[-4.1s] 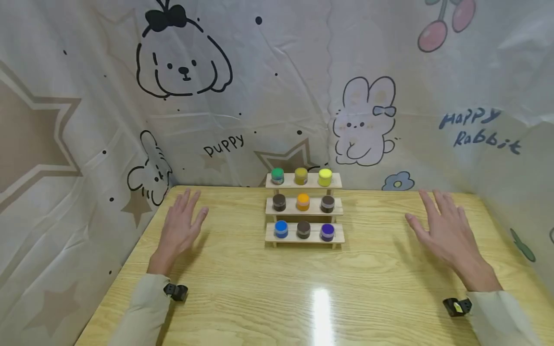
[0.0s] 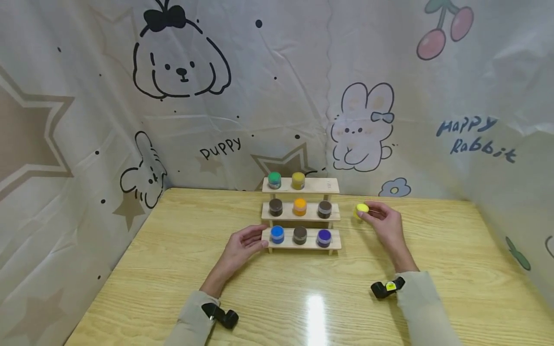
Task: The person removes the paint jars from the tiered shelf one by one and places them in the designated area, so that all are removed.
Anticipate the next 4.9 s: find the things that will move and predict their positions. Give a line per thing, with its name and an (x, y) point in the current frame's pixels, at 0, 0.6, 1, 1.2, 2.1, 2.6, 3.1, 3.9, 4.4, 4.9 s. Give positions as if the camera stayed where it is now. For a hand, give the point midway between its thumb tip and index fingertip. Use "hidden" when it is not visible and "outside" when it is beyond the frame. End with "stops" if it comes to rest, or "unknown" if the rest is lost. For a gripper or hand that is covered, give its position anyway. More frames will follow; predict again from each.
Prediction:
ochre paint jar: (298, 180) (298, 180) (298, 180) (298, 180) (298, 180) (298, 180) (298, 180) (318, 183) (344, 193) (366, 194)
right hand: (359, 207) (356, 214) (359, 208) (361, 201) (318, 175) (297, 176) (297, 178) (317, 182) (342, 192) (363, 193)

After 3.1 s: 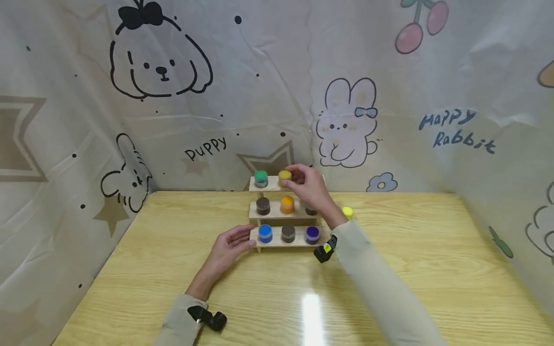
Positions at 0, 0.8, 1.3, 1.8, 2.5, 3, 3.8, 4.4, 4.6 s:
ochre paint jar: (285, 178) (303, 180) (329, 190) (350, 190) (367, 203) (369, 212) stops
right hand: (284, 176) (303, 179) (328, 188) (349, 188) (365, 200) (367, 210) (369, 208) (354, 196) (342, 193)

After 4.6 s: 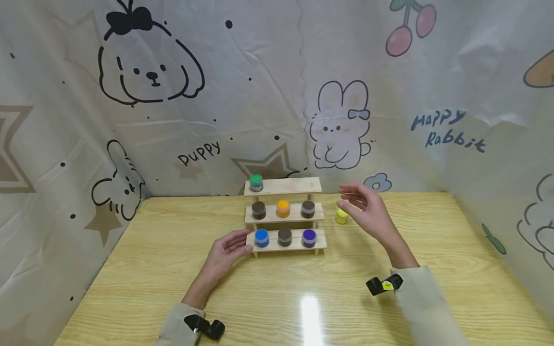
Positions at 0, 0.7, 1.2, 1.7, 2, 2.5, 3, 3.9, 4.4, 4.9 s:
green paint jar: (256, 183) (256, 183) (256, 183) (256, 181) (257, 181) (257, 183) (269, 181) (310, 188) (336, 196) (368, 200)
right hand: (337, 194) (298, 182) (271, 175) (255, 178) (255, 180) (256, 183) (268, 181) (307, 188) (334, 196) (365, 198)

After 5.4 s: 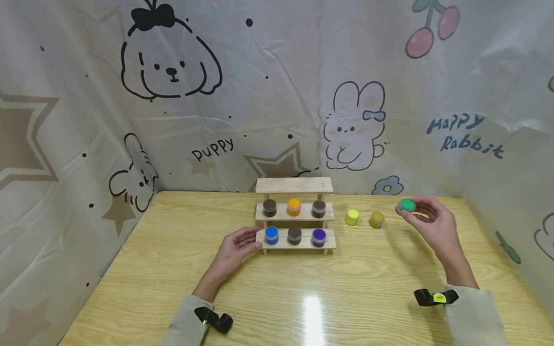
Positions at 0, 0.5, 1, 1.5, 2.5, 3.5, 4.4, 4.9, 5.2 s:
green paint jar: (406, 208) (406, 217) (405, 223) stops
dark brown paint jar: (319, 209) (319, 209) (319, 209) (319, 209) (319, 209) (319, 209) (319, 207) (328, 210) (338, 211)
right hand: (401, 205) (402, 214) (400, 219) (400, 219) (384, 198) (325, 203) (318, 205) (327, 208) (335, 209)

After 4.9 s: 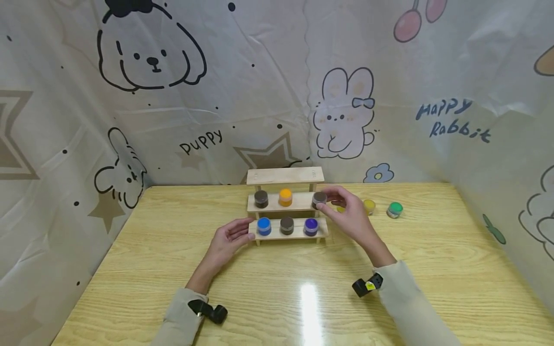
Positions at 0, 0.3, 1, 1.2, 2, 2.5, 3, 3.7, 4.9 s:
dark brown paint jar: (319, 200) (329, 201) (346, 210) (347, 215) (348, 224) stops
right hand: (319, 198) (327, 199) (344, 209) (346, 213) (348, 222) (347, 218) (338, 208) (303, 195) (287, 195)

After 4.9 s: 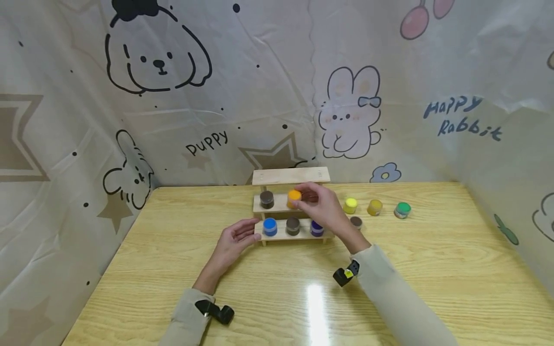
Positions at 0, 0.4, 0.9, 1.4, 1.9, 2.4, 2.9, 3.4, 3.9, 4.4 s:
orange paint jar: (294, 198) (306, 201) (326, 205) (350, 207) (374, 211) (380, 219) (380, 226) stops
right hand: (293, 195) (303, 198) (322, 203) (347, 204) (370, 207) (378, 215) (376, 222) (377, 219) (369, 209) (343, 205)

